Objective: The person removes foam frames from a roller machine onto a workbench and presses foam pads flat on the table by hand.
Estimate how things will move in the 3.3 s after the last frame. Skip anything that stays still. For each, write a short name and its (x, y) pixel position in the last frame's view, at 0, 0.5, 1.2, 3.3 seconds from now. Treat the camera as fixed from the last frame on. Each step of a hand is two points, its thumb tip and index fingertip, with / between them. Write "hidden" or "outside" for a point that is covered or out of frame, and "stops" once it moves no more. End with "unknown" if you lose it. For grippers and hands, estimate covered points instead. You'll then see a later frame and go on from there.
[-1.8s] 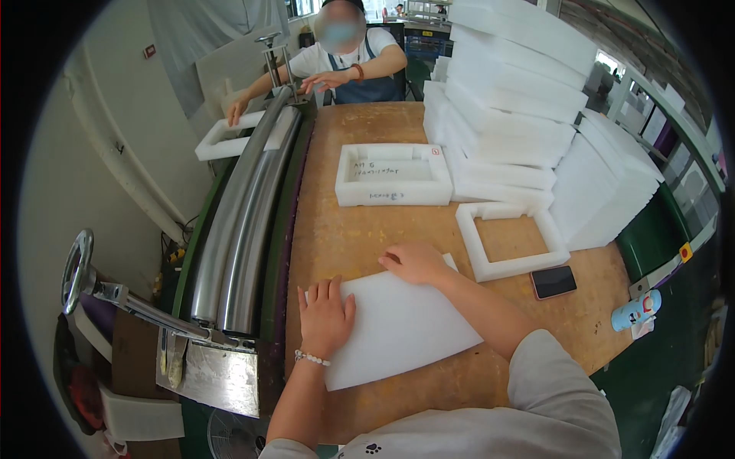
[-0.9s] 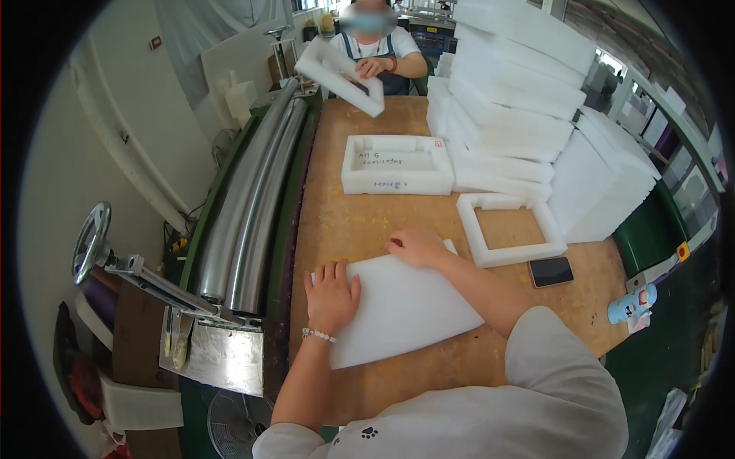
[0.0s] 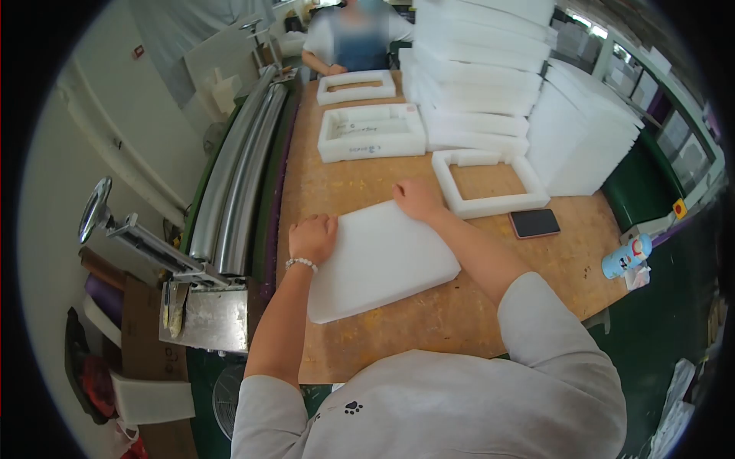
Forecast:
left hand: (331, 220)/(325, 229) (349, 228)/(341, 209) (342, 252)/(315, 230) unknown
right hand: (398, 190)/(405, 198) (356, 208)/(363, 204) (418, 264)/(413, 238) unknown

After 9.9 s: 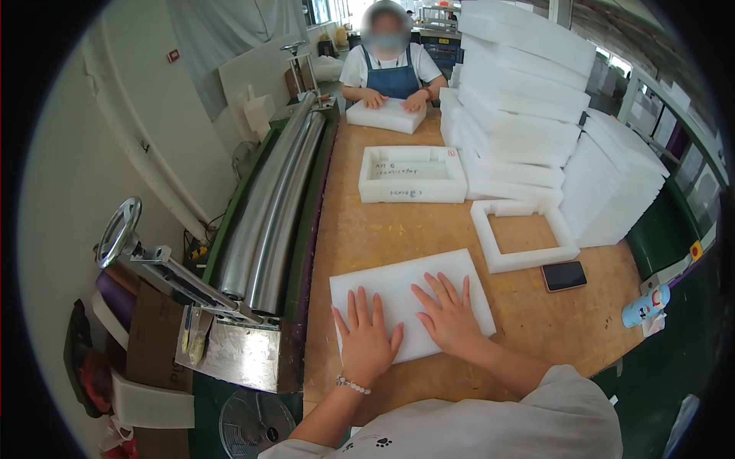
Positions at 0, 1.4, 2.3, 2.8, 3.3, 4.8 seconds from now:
white foam pad: (411, 305) (411, 305) (437, 294) (698, 289) (678, 230) (662, 219)
left hand: (398, 324)/(382, 297) (391, 292)/(384, 264) (363, 344)/(341, 315) (418, 353)/(424, 333) (418, 364)/(426, 350) (412, 355)/(421, 347)
right hand: (422, 315)/(418, 290) (395, 254)/(394, 240) (501, 285)/(496, 282) (688, 316)/(685, 305) (671, 295)/(662, 294) (405, 346)/(396, 336)

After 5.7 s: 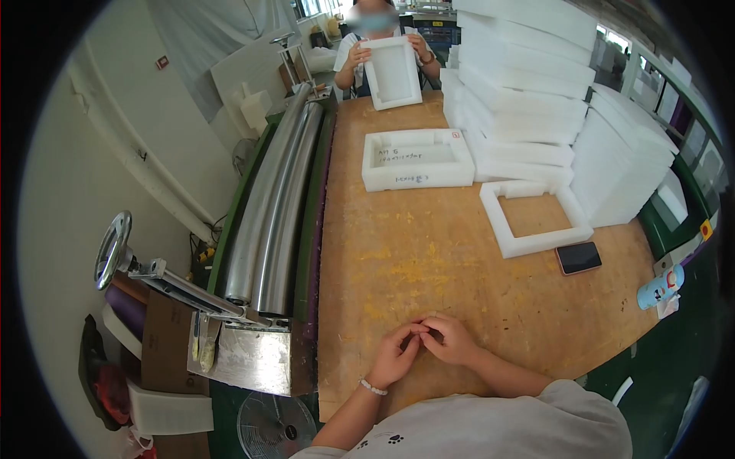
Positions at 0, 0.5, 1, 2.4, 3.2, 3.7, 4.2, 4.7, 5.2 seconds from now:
left hand: (417, 339)/(428, 332) (419, 341)/(429, 332) (418, 341)/(428, 334) (418, 340)/(428, 332) (415, 246)/(417, 239) (409, 277)/(409, 268) (414, 296)/(419, 287) (396, 305)/(401, 297) (311, 236)/(338, 204)

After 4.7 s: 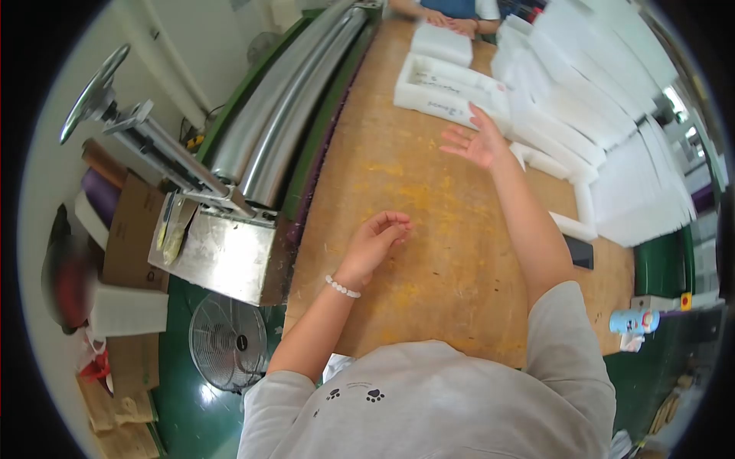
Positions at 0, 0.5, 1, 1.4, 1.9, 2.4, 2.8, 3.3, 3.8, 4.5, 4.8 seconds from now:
left hand: (402, 228)/(408, 221) (338, 121)/(381, 96) (296, 95)/(358, 51) (314, 91)/(382, 48) unknown
right hand: (467, 109)/(462, 115) (461, 180)/(449, 158) (463, 198)/(453, 160) (459, 221)/(449, 166) (464, 258)/(455, 206) (406, 246)/(396, 224) (410, 238)/(404, 230) (395, 239)/(388, 237) (450, 217)/(444, 206) (538, 224)/(532, 209) (536, 236)/(524, 221)

